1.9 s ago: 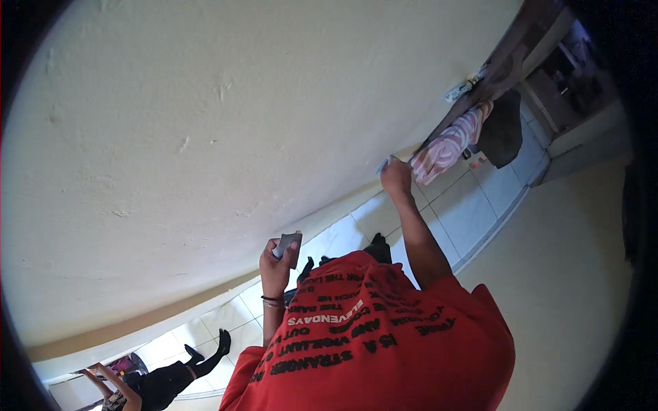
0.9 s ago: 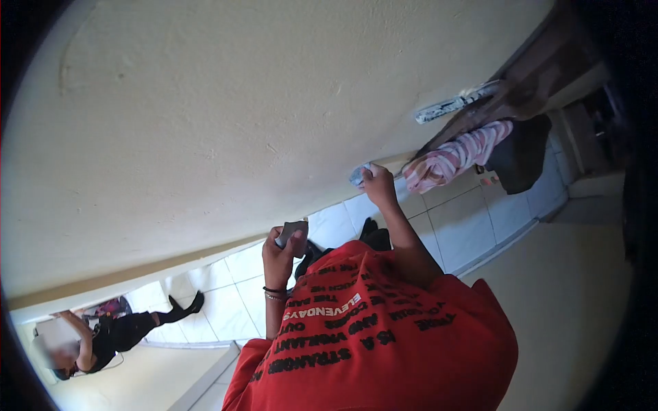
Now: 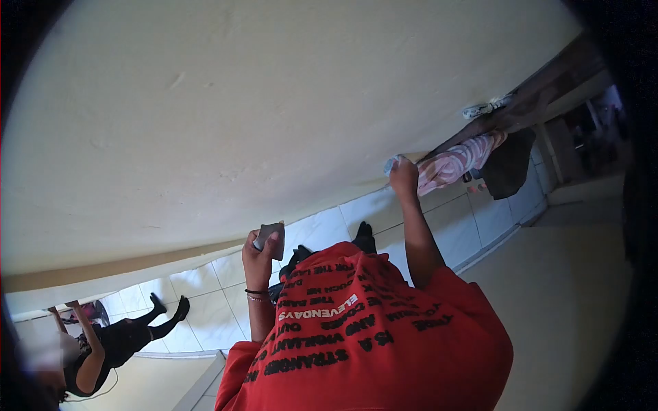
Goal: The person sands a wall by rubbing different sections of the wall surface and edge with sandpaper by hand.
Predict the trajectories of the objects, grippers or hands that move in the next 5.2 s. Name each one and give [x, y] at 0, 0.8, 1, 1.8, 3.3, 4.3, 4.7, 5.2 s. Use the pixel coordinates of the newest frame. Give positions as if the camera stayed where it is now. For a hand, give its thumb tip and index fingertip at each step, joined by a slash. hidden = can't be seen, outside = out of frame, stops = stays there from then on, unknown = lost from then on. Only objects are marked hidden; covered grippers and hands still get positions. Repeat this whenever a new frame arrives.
small folded gray sandpaper piece: [270, 238] [244, 249] [252, 243] [333, 251] [177, 294] [146, 273] [136, 276] [136, 277]
larger blue-gray sandpaper sheet: [392, 165] [364, 168] [368, 175] [348, 264] [206, 258] [234, 243] [198, 249] [157, 282]
left hand: [274, 233]/[271, 235] [248, 245]/[246, 245] [256, 240]/[253, 240] [342, 251]/[342, 252] [175, 297]/[169, 293] [143, 276]/[143, 272] [135, 278]/[135, 274] [132, 279]/[135, 277]
right hand: [394, 159]/[395, 162] [367, 160]/[367, 163] [370, 169]/[369, 173] [346, 240]/[345, 244] [213, 263]/[214, 257] [231, 254]/[234, 250] [196, 260]/[199, 257] [159, 285]/[163, 285]

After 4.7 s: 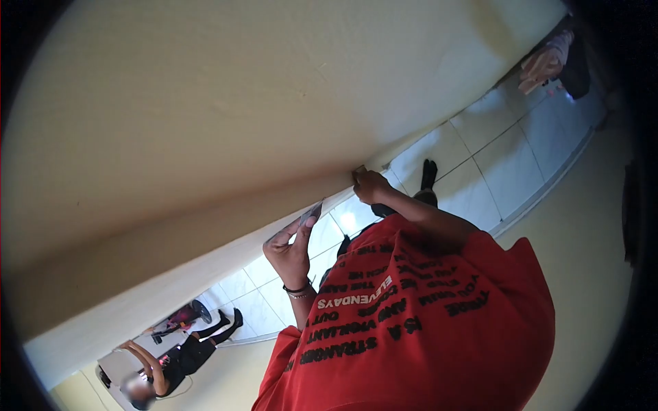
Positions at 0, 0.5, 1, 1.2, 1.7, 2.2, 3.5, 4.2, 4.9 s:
small folded gray sandpaper piece: [307, 217] [314, 215] [342, 243] [331, 254] [305, 258] [309, 274] [333, 263] [352, 253] [412, 192]
larger blue-gray sandpaper sheet: [358, 174] [360, 206] [382, 184] [367, 184] [325, 211] [402, 202] [406, 214] [382, 151] [491, 84]
left hand: [308, 220]/[304, 215] [309, 219]/[309, 217] [342, 244]/[340, 243] [332, 254]/[330, 255] [306, 259]/[304, 256] [310, 275]/[310, 271] [341, 257]/[338, 255] [359, 249]/[359, 245] [420, 185]/[415, 186]
right hand: [359, 187]/[360, 184] [367, 208]/[366, 210] [385, 185]/[384, 191] [365, 181]/[364, 187] [325, 210]/[338, 172] [405, 197]/[409, 192] [410, 199]/[397, 204] [378, 143]/[368, 146] [493, 72]/[486, 76]

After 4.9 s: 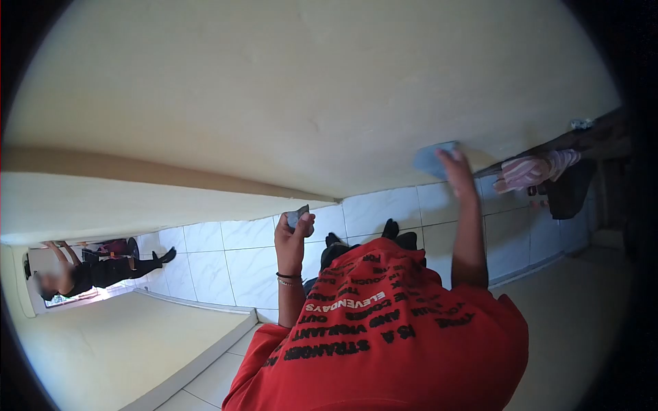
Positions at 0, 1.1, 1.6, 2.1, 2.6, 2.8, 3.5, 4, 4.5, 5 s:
small folded gray sandpaper piece: [297, 217] [301, 207] [303, 212] [248, 230] [314, 200] [353, 193] [296, 206] [316, 187] [419, 163] [410, 167]
larger blue-gray sandpaper sheet: [435, 159] [406, 161] [474, 137] [264, 164] [485, 112] [550, 121] [345, 116] [364, 102] [551, 138] [519, 135]
left hand: [305, 214]/[305, 214] [309, 203]/[308, 207] [310, 209]/[310, 213] [253, 227]/[256, 227] [320, 198]/[320, 198] [360, 189]/[357, 190] [296, 205]/[298, 203] [316, 184]/[319, 183] [423, 161]/[419, 164] [413, 164]/[409, 165]
right hand: [440, 148]/[435, 151] [408, 153]/[407, 150] [483, 119]/[476, 119] [265, 160]/[277, 159] [507, 101]/[486, 93] [560, 111]/[547, 106] [338, 97]/[372, 109] [395, 88]/[374, 97] [558, 132]/[551, 131] [526, 126]/[524, 133]

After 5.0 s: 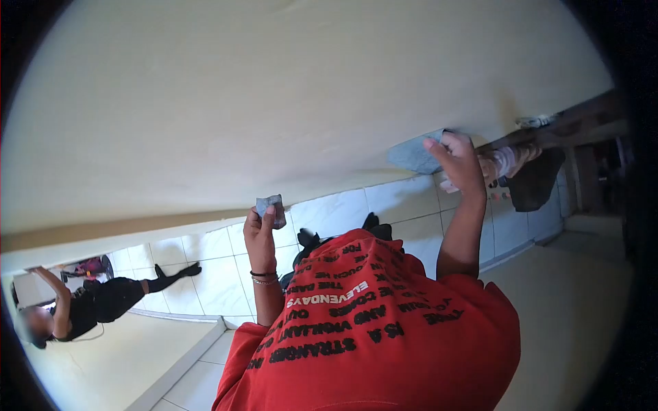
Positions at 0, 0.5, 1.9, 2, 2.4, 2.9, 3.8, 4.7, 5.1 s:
small folded gray sandpaper piece: [270, 210] [234, 229] [277, 203] [278, 203] [273, 210] [267, 212] [301, 203] [333, 175] [344, 180]
larger blue-gray sandpaper sheet: [417, 153] [255, 186] [410, 136] [381, 141] [289, 163] [388, 135] [393, 113] [466, 133] [506, 128]
left hand: [270, 208]/[272, 207] [232, 227]/[235, 227] [276, 202]/[279, 201] [277, 202]/[280, 201] [272, 209]/[275, 209] [264, 212]/[269, 210] [300, 203]/[302, 203] [333, 174]/[333, 177] [346, 179]/[343, 181]
right hand: [427, 141]/[429, 148] [253, 184]/[272, 183] [432, 114]/[431, 119] [388, 122]/[399, 131] [292, 159]/[313, 161] [407, 130]/[395, 119] [399, 101]/[404, 105] [475, 130]/[465, 121] [500, 122]/[505, 117]

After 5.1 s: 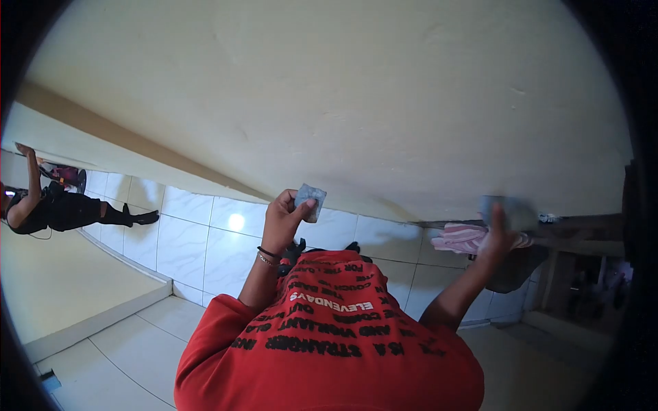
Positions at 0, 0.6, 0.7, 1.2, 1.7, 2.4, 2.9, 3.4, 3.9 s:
small folded gray sandpaper piece: [311, 200] [247, 200] [245, 199] [292, 193] [298, 190] [284, 188] [309, 192] [305, 195] [288, 199]
larger blue-gray sandpaper sheet: [507, 213] [299, 156] [286, 139] [442, 195] [441, 197] [352, 158] [459, 199] [435, 165] [326, 160]
left hand: [312, 200]/[310, 201] [249, 199]/[248, 197] [244, 198]/[245, 197] [293, 193]/[292, 193] [299, 190]/[300, 190] [284, 187]/[285, 187] [307, 190]/[309, 189] [307, 194]/[307, 194] [287, 198]/[288, 198]
right hand: [503, 205]/[510, 201] [299, 153]/[292, 144] [294, 134]/[280, 125] [463, 192]/[441, 178] [445, 188]/[448, 200] [379, 151]/[358, 140] [477, 212]/[461, 197] [450, 156]/[438, 147] [327, 157]/[331, 168]

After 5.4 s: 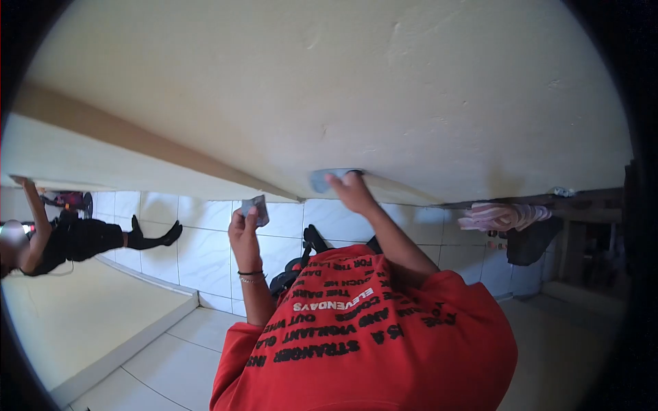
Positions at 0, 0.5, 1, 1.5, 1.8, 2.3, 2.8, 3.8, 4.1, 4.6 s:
small folded gray sandpaper piece: [254, 210] [280, 196] [405, 192] [356, 215] [338, 216] [391, 217] [440, 217] [281, 214] [318, 203] [451, 172]
larger blue-gray sandpaper sheet: [329, 179] [336, 184] [489, 204] [398, 192] [350, 176] [446, 189] [509, 193] [336, 123] [409, 131] [529, 187]
left hand: [252, 210]/[254, 211] [276, 195]/[279, 193] [406, 194]/[403, 196] [354, 214]/[353, 214] [336, 215]/[337, 216] [390, 215]/[391, 212] [440, 214]/[437, 216] [277, 214]/[280, 215] [314, 200]/[316, 203] [453, 170]/[448, 171]
right hand: [328, 173]/[335, 186] [346, 181]/[338, 181] [491, 200]/[491, 199] [397, 189]/[393, 187] [358, 177]/[352, 180] [459, 184]/[446, 177] [512, 188]/[511, 191] [344, 121]/[343, 134] [433, 125]/[411, 119] [541, 188]/[535, 184]

